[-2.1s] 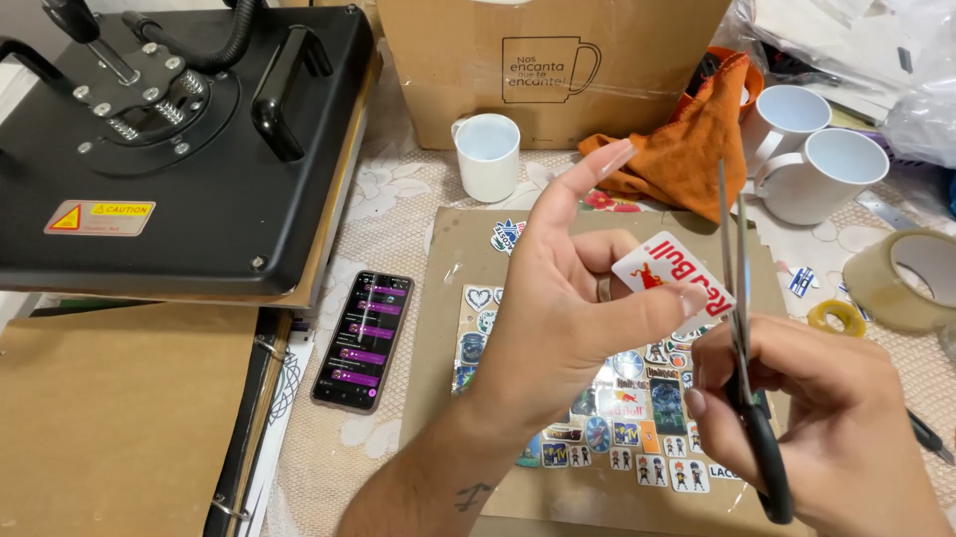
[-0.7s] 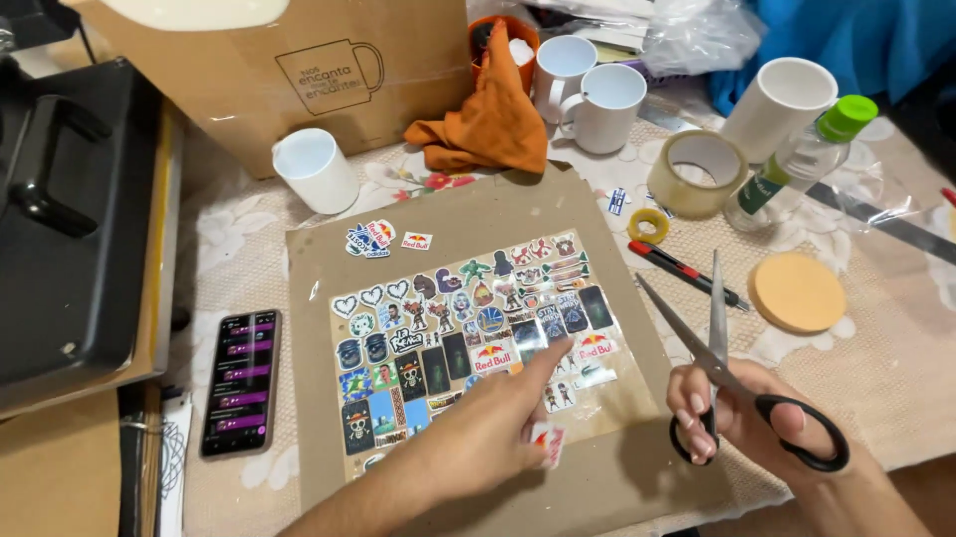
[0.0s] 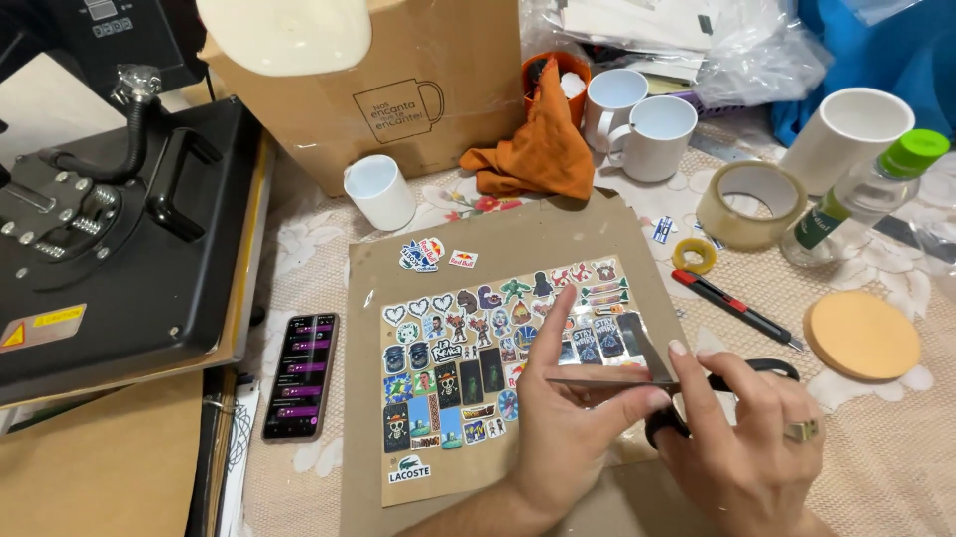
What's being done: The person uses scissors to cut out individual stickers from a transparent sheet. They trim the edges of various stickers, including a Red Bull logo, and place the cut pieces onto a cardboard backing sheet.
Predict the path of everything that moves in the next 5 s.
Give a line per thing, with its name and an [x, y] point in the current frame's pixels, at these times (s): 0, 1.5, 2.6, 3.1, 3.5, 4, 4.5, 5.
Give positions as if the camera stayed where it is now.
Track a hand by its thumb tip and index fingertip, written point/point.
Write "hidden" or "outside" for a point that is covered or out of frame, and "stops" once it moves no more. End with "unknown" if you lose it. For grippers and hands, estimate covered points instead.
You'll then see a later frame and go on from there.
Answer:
black-handled scissors: [680, 386] [585, 396] [564, 442] [559, 437] [561, 434] [572, 407] [639, 426] [749, 381]
left hand: [663, 393]/[574, 289] [503, 437]/[512, 415] [489, 384]/[498, 375] [510, 373]/[521, 372] [517, 377]/[528, 378] [497, 397]/[478, 352] [520, 399]/[506, 383] [431, 430]/[397, 394]
right hand: [687, 393]/[681, 347] [537, 437]/[561, 427] [527, 488]/[553, 455] [524, 493]/[546, 466] [525, 483]/[547, 456] [553, 416]/[574, 412] [629, 416]/[638, 385] [589, 468]/[593, 427]

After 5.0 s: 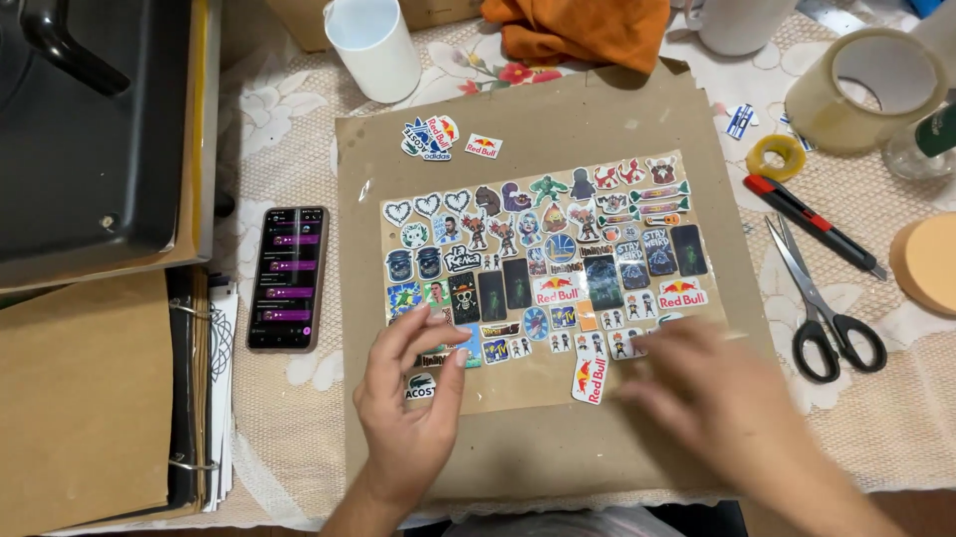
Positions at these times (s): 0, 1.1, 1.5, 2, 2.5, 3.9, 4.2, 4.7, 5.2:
large rectangular Red Bull sticker: [590, 379] [580, 437] [631, 470] [670, 426] [659, 443] [680, 359] [680, 358] [681, 354] [687, 361]
left hand: [462, 353]/[423, 310] [559, 477]/[551, 474] [613, 452]/[561, 386] [651, 428]/[674, 416] [677, 492]/[662, 489] [645, 395]/[675, 359] [650, 400]/[680, 358] [670, 414]/[697, 357] [407, 236]/[426, 224]
right hand: [631, 393]/[636, 349] [615, 498]/[605, 469] [648, 481]/[659, 509] [718, 474]/[691, 451] [684, 474]/[679, 470] [700, 357]/[704, 326] [699, 359]/[705, 330] [702, 360]/[712, 319] [630, 287]/[638, 254]

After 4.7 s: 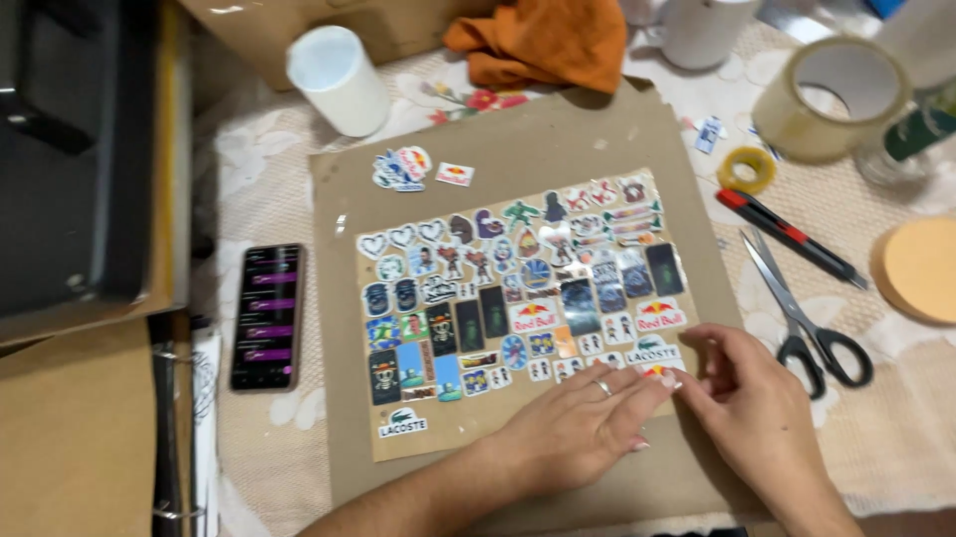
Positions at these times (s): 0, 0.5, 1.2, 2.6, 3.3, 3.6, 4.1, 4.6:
large rectangular Red Bull sticker: [660, 376] [636, 386] stops
large blue Adidas sticker: hidden hidden [396, 172] [423, 157] [455, 373] [468, 411] [470, 408] [526, 274]
left hand: [646, 442]/[668, 383] [364, 280]/[384, 266] [329, 273]/[344, 260] [341, 280]/[329, 259] [438, 389]/[442, 393] [433, 407]/[445, 407] [428, 405]/[457, 404] [375, 344]/[371, 322]
right hand: [680, 381]/[687, 339] [595, 316]/[601, 281] [406, 200]/[410, 176] [422, 168]/[424, 147] [482, 405]/[475, 391] [504, 416]/[493, 408] [500, 413]/[493, 408] [540, 272]/[544, 264]

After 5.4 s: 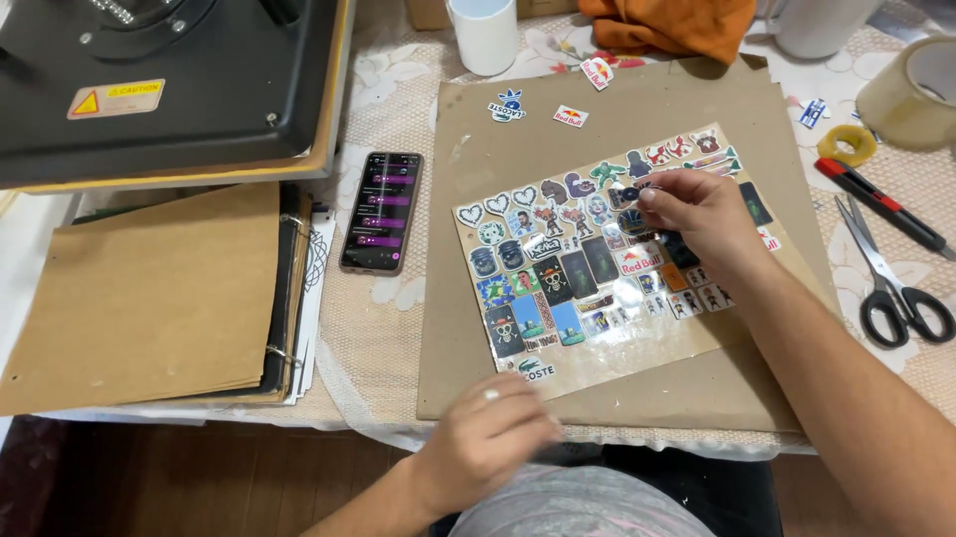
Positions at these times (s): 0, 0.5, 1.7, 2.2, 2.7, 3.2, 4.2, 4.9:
large blue Adidas sticker: [633, 213] [557, 333] [630, 315] [630, 311] [630, 303] [634, 306] [627, 296] [625, 303]
left hand: [554, 432]/[549, 429] [541, 435]/[530, 344] [682, 429]/[634, 329] [675, 428]/[636, 323] [655, 416]/[643, 319] [645, 414]/[641, 321] [633, 381]/[650, 296] [584, 269]/[698, 339]
right hand: [642, 194]/[641, 187] [559, 318]/[545, 284] [635, 299]/[634, 272] [637, 303]/[636, 277] [731, 269]/[746, 258] [725, 279]/[729, 264] [689, 300]/[678, 288] [611, 398]/[621, 286]

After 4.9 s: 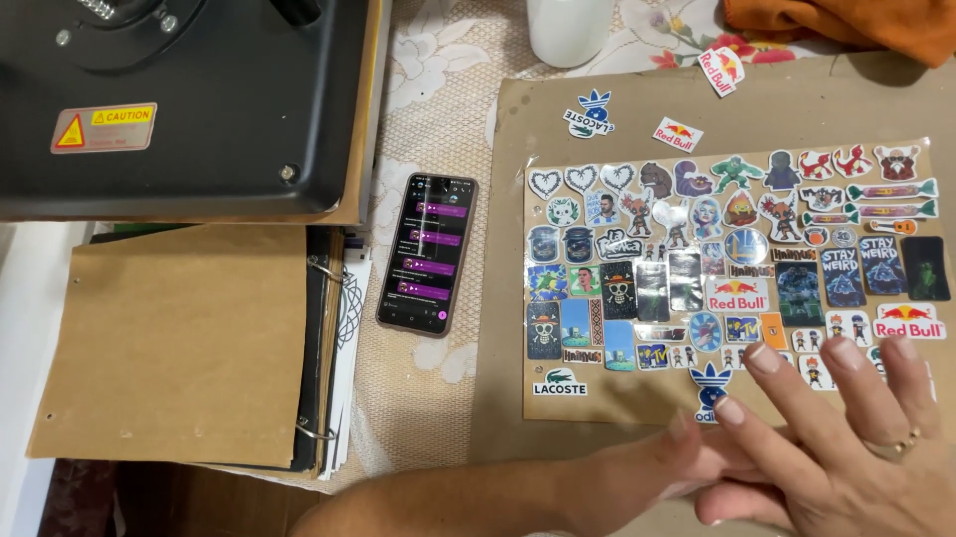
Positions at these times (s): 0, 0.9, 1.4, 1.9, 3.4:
brown sheet covered with stickers: [732, 286] [732, 286] [732, 286] [732, 286] [876, 67]
left hand: [683, 419]/[826, 486] [658, 397]/[687, 377] [531, 393]/[525, 335] [501, 340]/[483, 289] [510, 73]/[502, 46]
right hand: [693, 530]/[720, 397] [735, 464]/[720, 463] unknown

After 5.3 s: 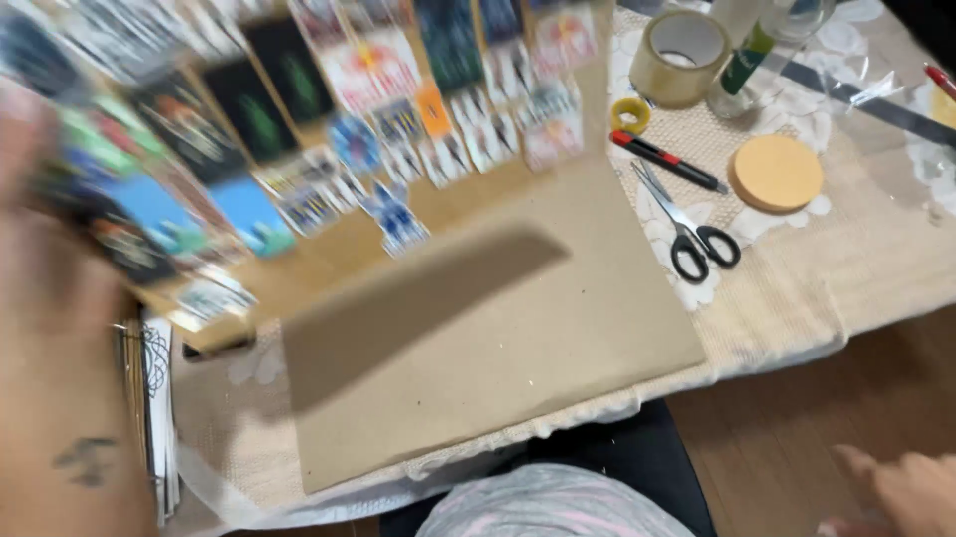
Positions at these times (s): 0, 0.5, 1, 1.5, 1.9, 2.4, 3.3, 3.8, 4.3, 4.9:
brown sheet covered with stickers: [336, 112] [459, 266] stops
Lacoste sticker: [303, 153] [303, 153] [301, 143] [310, 161] [318, 166] [344, 136] [400, 373] [402, 365] [418, 363] [418, 363]
left hand: [23, 91]/[103, 19] [344, 276]/[341, 262] [321, 272]/[301, 255] [304, 276]/[269, 248] [298, 276]/[273, 242] [311, 277]/[289, 241] [314, 270]/[291, 244] [317, 271]/[294, 240] [245, 130]/[254, 130] [243, 93]/[254, 99]
right hand: [814, 527]/[840, 439] [552, 243]/[530, 208] [316, 173]/[313, 139] [336, 177]/[327, 151] [334, 179]/[333, 153] [344, 139]/[349, 140] [407, 368]/[406, 360] [416, 361]/[407, 346] [340, 197]/[323, 158] [291, 105]/[276, 73]

